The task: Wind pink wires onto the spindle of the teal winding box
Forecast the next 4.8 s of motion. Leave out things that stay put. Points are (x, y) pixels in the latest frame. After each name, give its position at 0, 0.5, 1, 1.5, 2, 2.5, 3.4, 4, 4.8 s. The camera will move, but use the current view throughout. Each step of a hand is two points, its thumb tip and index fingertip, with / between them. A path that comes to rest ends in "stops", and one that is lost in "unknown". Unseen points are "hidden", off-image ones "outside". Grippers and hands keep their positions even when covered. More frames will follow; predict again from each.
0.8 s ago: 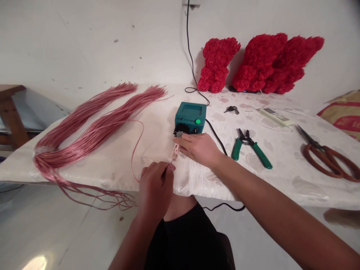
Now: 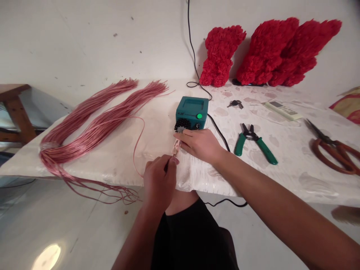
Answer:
single pink wire: (136, 146) (135, 144) (136, 144) (139, 141) (140, 139) (141, 138) (139, 150) (141, 143) (141, 144)
left hand: (172, 159)/(178, 165) (172, 160)/(178, 163) (173, 160)/(178, 163) (173, 159)/(177, 165) (172, 158)/(176, 166) (171, 161)/(172, 174) (168, 183)/(171, 196) (170, 171)/(175, 180) (169, 162)/(174, 169)
right hand: (179, 142)/(175, 136) (181, 142)/(173, 133) (180, 142)/(173, 134) (189, 138)/(182, 120) (199, 113)/(198, 108) stops

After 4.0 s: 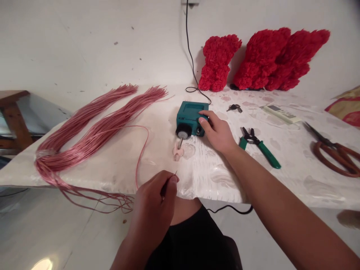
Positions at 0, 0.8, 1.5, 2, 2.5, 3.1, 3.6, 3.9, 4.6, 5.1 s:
left hand: (173, 178)/(178, 187) (171, 168)/(177, 176) stops

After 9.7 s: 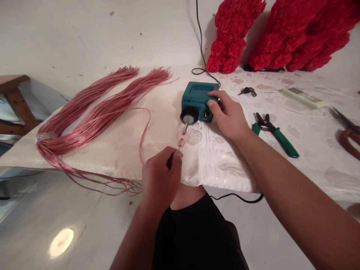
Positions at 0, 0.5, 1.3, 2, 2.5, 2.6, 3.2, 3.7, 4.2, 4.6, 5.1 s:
right hand: (208, 101)/(207, 97) (208, 101)/(207, 97) (208, 101)/(207, 96) (208, 101)/(207, 97) (208, 101)/(207, 97) (208, 101)/(207, 97) (210, 101)/(208, 96) (190, 137)/(176, 127) (189, 133)/(177, 122) stops

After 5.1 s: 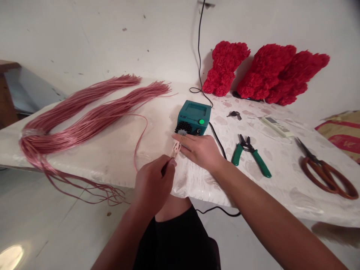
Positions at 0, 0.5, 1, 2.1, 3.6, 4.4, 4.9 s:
single pink wire: (139, 140) (140, 141) (140, 140) (141, 137) (138, 143) (84, 151) (41, 158)
left hand: (171, 162)/(173, 171) (171, 162)/(173, 170) (170, 160)/(173, 168) (170, 161)/(171, 170) (166, 173)/(163, 189) unknown
right hand: (180, 146)/(173, 136) (180, 145)/(173, 136) (181, 145)/(173, 135) (203, 121)/(200, 116) stops

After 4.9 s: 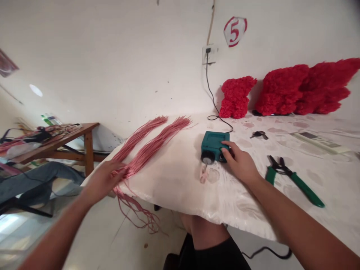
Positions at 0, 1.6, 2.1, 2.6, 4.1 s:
single pink wire: (125, 184) hidden hidden hidden (138, 216)

